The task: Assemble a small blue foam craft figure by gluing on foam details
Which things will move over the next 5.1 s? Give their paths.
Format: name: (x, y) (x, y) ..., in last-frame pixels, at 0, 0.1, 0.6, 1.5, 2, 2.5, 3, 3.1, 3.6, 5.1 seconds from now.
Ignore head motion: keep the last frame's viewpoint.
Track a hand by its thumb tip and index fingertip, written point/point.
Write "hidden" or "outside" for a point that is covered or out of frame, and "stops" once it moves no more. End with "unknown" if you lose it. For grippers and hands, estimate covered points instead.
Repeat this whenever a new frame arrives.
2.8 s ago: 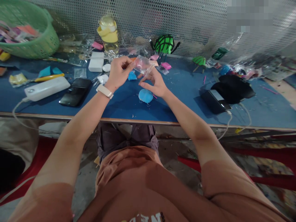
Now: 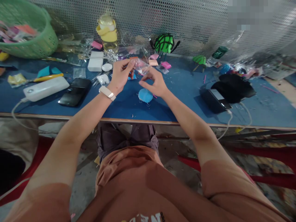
left hand: (134, 58)/(133, 69) (134, 58)/(134, 70) (136, 58)/(136, 68) (141, 63)/(139, 70) (139, 63)/(140, 69) (135, 58)/(137, 66) (133, 55)/(131, 68) (134, 56)/(132, 69) (135, 58)/(131, 71) (130, 58)/(128, 66)
right hand: (137, 85)/(137, 71) (137, 86)/(136, 69) (139, 80)/(137, 69) (156, 58)/(140, 71) (159, 53)/(141, 68) (155, 58)/(144, 67) (147, 79)/(137, 71) (145, 82)/(137, 72) (141, 86)/(132, 73) (140, 84)/(134, 73)

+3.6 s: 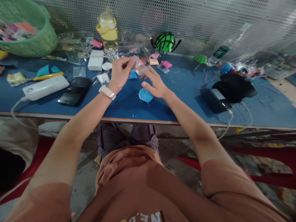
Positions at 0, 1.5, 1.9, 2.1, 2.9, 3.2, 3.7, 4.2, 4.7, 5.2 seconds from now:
empty clear plastic bag: (139, 65) (137, 63) (139, 56) (137, 57) (142, 54) (144, 60) (142, 59) (146, 63) (142, 70) (141, 69)
left hand: (136, 56)/(131, 70) (131, 57)/(129, 65) (136, 62)/(136, 61) (139, 67)/(138, 57) (142, 64)/(138, 73) (145, 68)/(138, 75) (143, 64)/(135, 74) (148, 71)/(138, 78) (139, 56)/(139, 67) (141, 58)/(139, 66)
right hand: (142, 85)/(133, 72) (141, 83)/(135, 72) (140, 82)/(135, 69) (140, 83)/(135, 70) (140, 82)/(137, 62) (140, 82)/(137, 62) (139, 84)/(136, 65) (138, 84)/(134, 67) (137, 87)/(131, 69) (137, 86)/(132, 71)

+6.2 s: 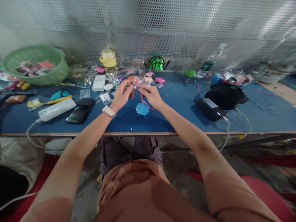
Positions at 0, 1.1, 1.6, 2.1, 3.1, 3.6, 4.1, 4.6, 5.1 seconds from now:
empty clear plastic bag: (138, 83) (140, 87) (137, 84) (140, 84) (140, 90) stops
left hand: (135, 85)/(134, 85) (129, 92)/(136, 82) (131, 88)/(134, 81) (135, 86)/(131, 89) (133, 85)/(129, 91) (133, 84)/(130, 91) stops
right hand: (139, 88)/(135, 90) (136, 91)/(131, 89) (136, 88)/(130, 88) (136, 88)/(133, 88) (133, 97)/(130, 90) (133, 98)/(131, 91) (133, 100)/(130, 91) stops

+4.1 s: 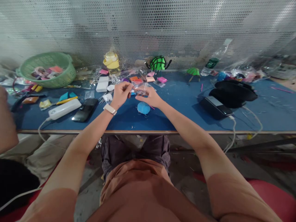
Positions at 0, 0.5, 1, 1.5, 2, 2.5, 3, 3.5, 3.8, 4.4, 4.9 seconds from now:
empty clear plastic bag: (140, 90) (140, 90) (141, 91) (141, 90) (140, 90) (140, 84) (138, 83) (139, 86) (139, 84) (138, 83) (137, 82)
right hand: (135, 99)/(132, 91) (135, 99)/(132, 91) (134, 101)/(133, 92) (134, 102)/(133, 92) (133, 103)/(131, 91) (133, 101)/(133, 88) (134, 101)/(132, 85) (135, 100)/(132, 87) (135, 99)/(135, 87) (135, 98)/(133, 89) (135, 96)/(136, 84)

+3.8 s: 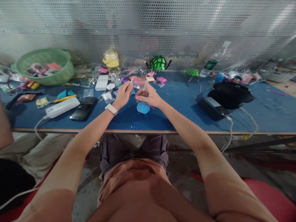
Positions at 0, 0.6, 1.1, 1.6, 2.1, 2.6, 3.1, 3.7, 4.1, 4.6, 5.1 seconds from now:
empty clear plastic bag: (139, 83) (138, 82) (137, 81) (134, 79) (136, 82) (136, 81) (134, 81) (141, 84) (151, 87) (152, 89) hidden
small bag of white foam clay: (107, 97) (107, 97) (107, 97) (107, 97) (107, 97) (107, 97) (107, 97) (107, 97) (110, 96) (112, 95) (134, 88)
left hand: (133, 83)/(128, 91) (131, 81)/(128, 90) (130, 80)/(127, 90) (128, 79)/(125, 88) (130, 80)/(127, 89) (130, 80)/(126, 90) (128, 79)/(125, 89) (137, 85)/(135, 93) (109, 90)/(114, 89) (109, 97)/(113, 94) (134, 92)/(134, 86)
right hand: (135, 99)/(135, 86) (135, 97)/(133, 88) (135, 95)/(136, 83) (141, 86)/(140, 85) (141, 85)/(137, 87) (138, 90)/(139, 85) (138, 89)/(138, 88) (143, 82)/(144, 84) (154, 85)/(156, 85) (159, 83)/(159, 82) (140, 87)/(141, 87)

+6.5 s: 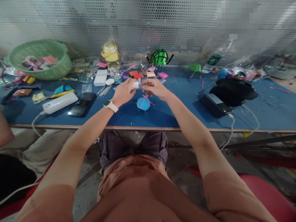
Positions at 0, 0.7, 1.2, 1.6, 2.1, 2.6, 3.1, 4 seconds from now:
small bag of white foam clay: (136, 84) (136, 85) (136, 85) (138, 86) (135, 83) stops
small piece of white foam clay: hidden hidden hidden hidden (139, 89) (156, 77) (147, 81) (143, 89)
left hand: (134, 89)/(137, 82) (133, 89)/(138, 83) (134, 89)/(139, 78) (135, 91)/(140, 79) (133, 90)/(139, 81) (130, 84)/(132, 76) (134, 85)/(135, 81) (134, 81)/(138, 80)
right hand: (138, 87)/(141, 86) (137, 91)/(141, 90) (137, 89)/(138, 84) (137, 94)/(137, 88) (138, 97)/(138, 90) (146, 78)/(151, 78) (143, 71)/(147, 80) (138, 82)/(139, 83)

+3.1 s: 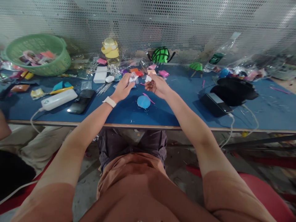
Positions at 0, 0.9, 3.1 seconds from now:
small bag of white foam clay: (133, 77) (135, 79) (146, 82)
small piece of white foam clay: (148, 79) (144, 87) hidden
left hand: (135, 82)/(135, 79) (135, 79)/(139, 77) (149, 87)/(160, 80)
right hand: (144, 69)/(148, 78) (139, 79)/(139, 81) unknown

